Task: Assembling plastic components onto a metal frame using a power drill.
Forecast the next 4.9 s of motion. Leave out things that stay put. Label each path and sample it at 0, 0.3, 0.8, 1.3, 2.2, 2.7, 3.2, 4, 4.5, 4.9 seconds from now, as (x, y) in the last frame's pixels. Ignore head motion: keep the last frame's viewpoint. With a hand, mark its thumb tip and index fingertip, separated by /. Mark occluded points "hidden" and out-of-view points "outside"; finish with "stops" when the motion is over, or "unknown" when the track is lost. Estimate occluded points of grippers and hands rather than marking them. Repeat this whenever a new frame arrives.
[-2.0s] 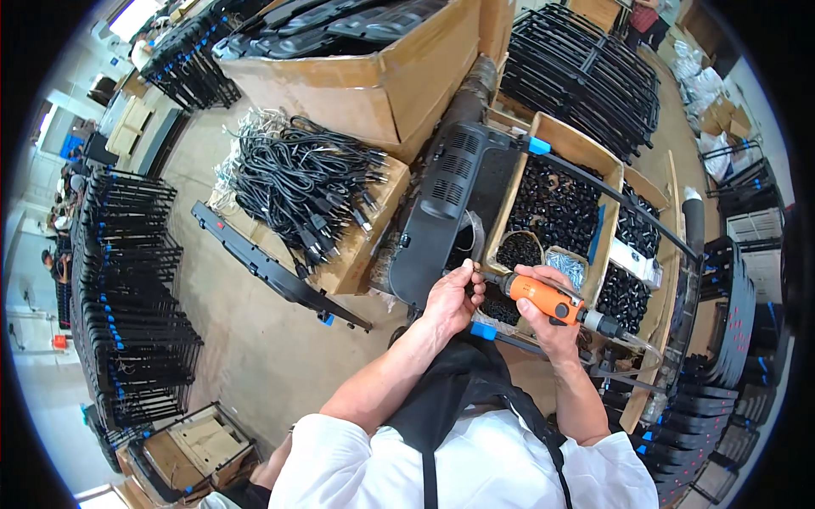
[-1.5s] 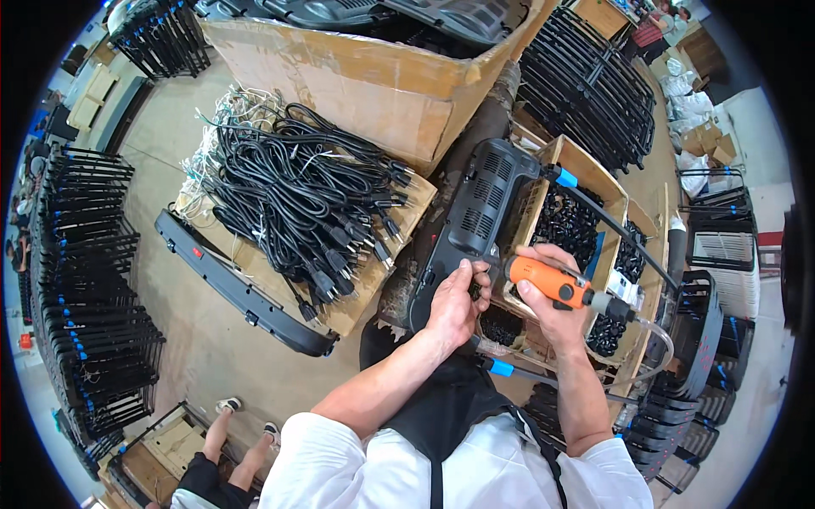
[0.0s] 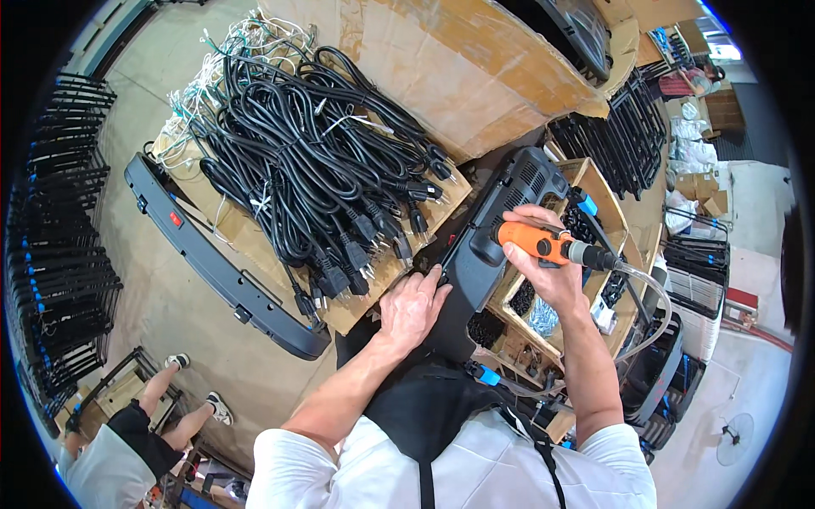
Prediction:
orange pneumatic screwdriver: (540, 242) (542, 242) (557, 246) (547, 241) (537, 237) (561, 320) (542, 400) (529, 416) (523, 407) (505, 397)
left hand: (447, 292)/(437, 272) (448, 288)/(436, 276) (456, 291)/(441, 285) (452, 286)/(436, 284) (441, 309)/(449, 309) (459, 329)/(467, 327) (451, 356)/(460, 365) (453, 359)/(461, 356) (448, 344)/(464, 332) (452, 343)/(461, 332)
right hand: (507, 249)/(517, 213) (510, 249)/(521, 212) (525, 252)/(536, 215) (517, 246)/(526, 212) (506, 246)/(509, 217) (536, 327)/(551, 287) (520, 408)/(533, 380) (506, 417)/(525, 395) (499, 407)/(516, 384) (483, 400)/(494, 376)

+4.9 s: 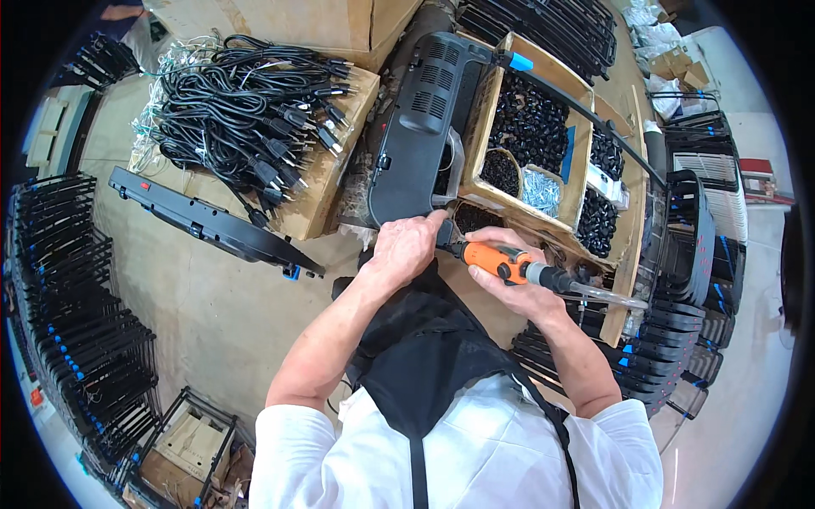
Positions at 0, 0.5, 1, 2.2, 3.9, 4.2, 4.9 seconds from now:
orange pneumatic screwdriver: (500, 262) (498, 263) (501, 273) (455, 248) (414, 182) (445, 164) (573, 71)
left hand: (428, 230)/(435, 218) (412, 256)/(426, 263) (417, 247)/(430, 251) (398, 247)/(409, 252) (404, 237)/(421, 238) (389, 201)/(405, 208) (494, 81)/(506, 88)
right hand: (475, 274)/(476, 240) (474, 274)/(471, 246) (471, 286)/(474, 247) (430, 261)/(425, 232) (391, 200)/(385, 168) (414, 185)/(413, 145) (552, 75)/(550, 53)

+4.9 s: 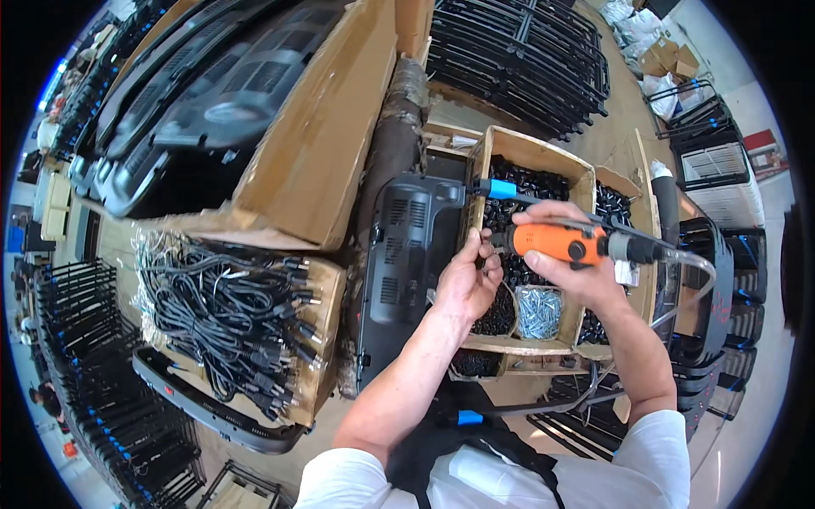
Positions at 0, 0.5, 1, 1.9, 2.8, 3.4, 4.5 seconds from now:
orange pneumatic screwdriver: (560, 243) (524, 160) (509, 157) (455, 131) (525, 143) (490, 148) (453, 139)
left hand: (472, 229)/(487, 234) (477, 230)/(492, 236) (473, 230)/(485, 228) (437, 210)/(446, 211) (440, 196)/(454, 194) (435, 187)/(451, 183) (431, 229)/(445, 223)
right hand: (531, 259)/(532, 213) (499, 177)/(497, 145) (486, 180)/(482, 158) (475, 169)/(460, 150) (501, 169)/(492, 132) (466, 168)/(460, 134) (436, 167)/(430, 145)

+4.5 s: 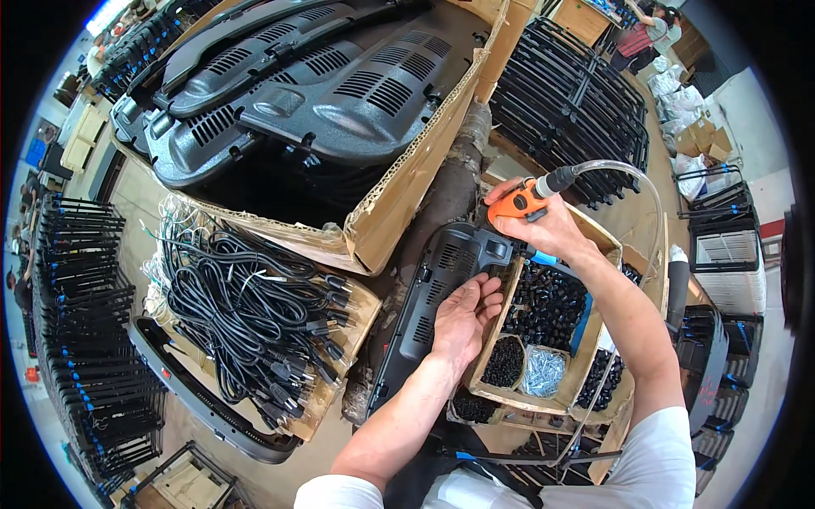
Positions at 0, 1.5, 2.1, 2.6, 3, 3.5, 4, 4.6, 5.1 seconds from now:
orange pneumatic screwdriver: (520, 202) (466, 226) (461, 229) (596, 404) outside (521, 419) (523, 410) stops
black metal frame with vented plastic housing: (418, 337) (418, 337) (418, 337) (418, 337) (418, 337) (430, 354) (447, 395) (400, 353) (71, 438)
left hand: (472, 279)/(485, 276) (469, 327)/(485, 324) (457, 373)/(468, 364) (465, 390)/(478, 393) (498, 418)/(488, 411) (490, 438)/(461, 436) (502, 450)/(499, 445) (470, 448)/(481, 447) (231, 508)/(239, 489)
right hand: (499, 226)/(496, 202) (444, 253)/(437, 219) (439, 257)/(436, 225) (567, 410)/(589, 372) outside (526, 415)/(521, 412) (602, 325)/(604, 308) (618, 262)/(622, 275) unknown

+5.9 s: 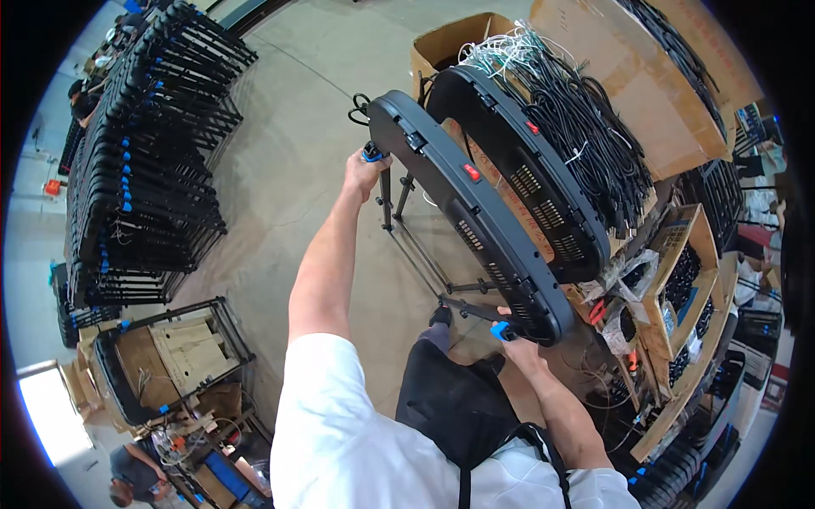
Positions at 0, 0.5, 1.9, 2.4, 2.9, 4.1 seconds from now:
black metal frame with vented plastic housing: (474, 223) (503, 215) stops
black metal frame with narrow curved top: hidden hidden outside (629, 470) (706, 280) (704, 277)
left hand: (394, 159)/(386, 152) (408, 248)/(399, 246) outside (608, 487)/(605, 482) (633, 269)/(630, 273) (687, 318)/(684, 311)
right hand: (500, 327)/(507, 316) (534, 368)/(533, 366) outside (531, 482)/(532, 472) (658, 487)/(656, 484) (632, 406)/(630, 408)

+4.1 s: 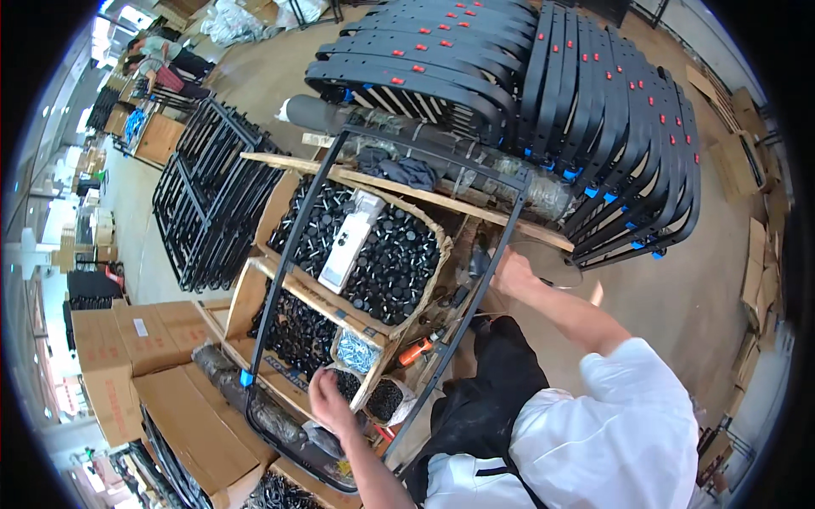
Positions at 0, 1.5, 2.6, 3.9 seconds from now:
black pneumatic drill: (481, 258) (570, 185) (352, 82) (339, 92)
left hand: (325, 378)/(323, 369) (561, 156)/(568, 156) (327, 62)/(346, 61) (313, 79)/(326, 78)
right hand: (493, 271)/(499, 263) (565, 198)/(579, 204) (355, 97)/(375, 101) (342, 104)/(355, 103)

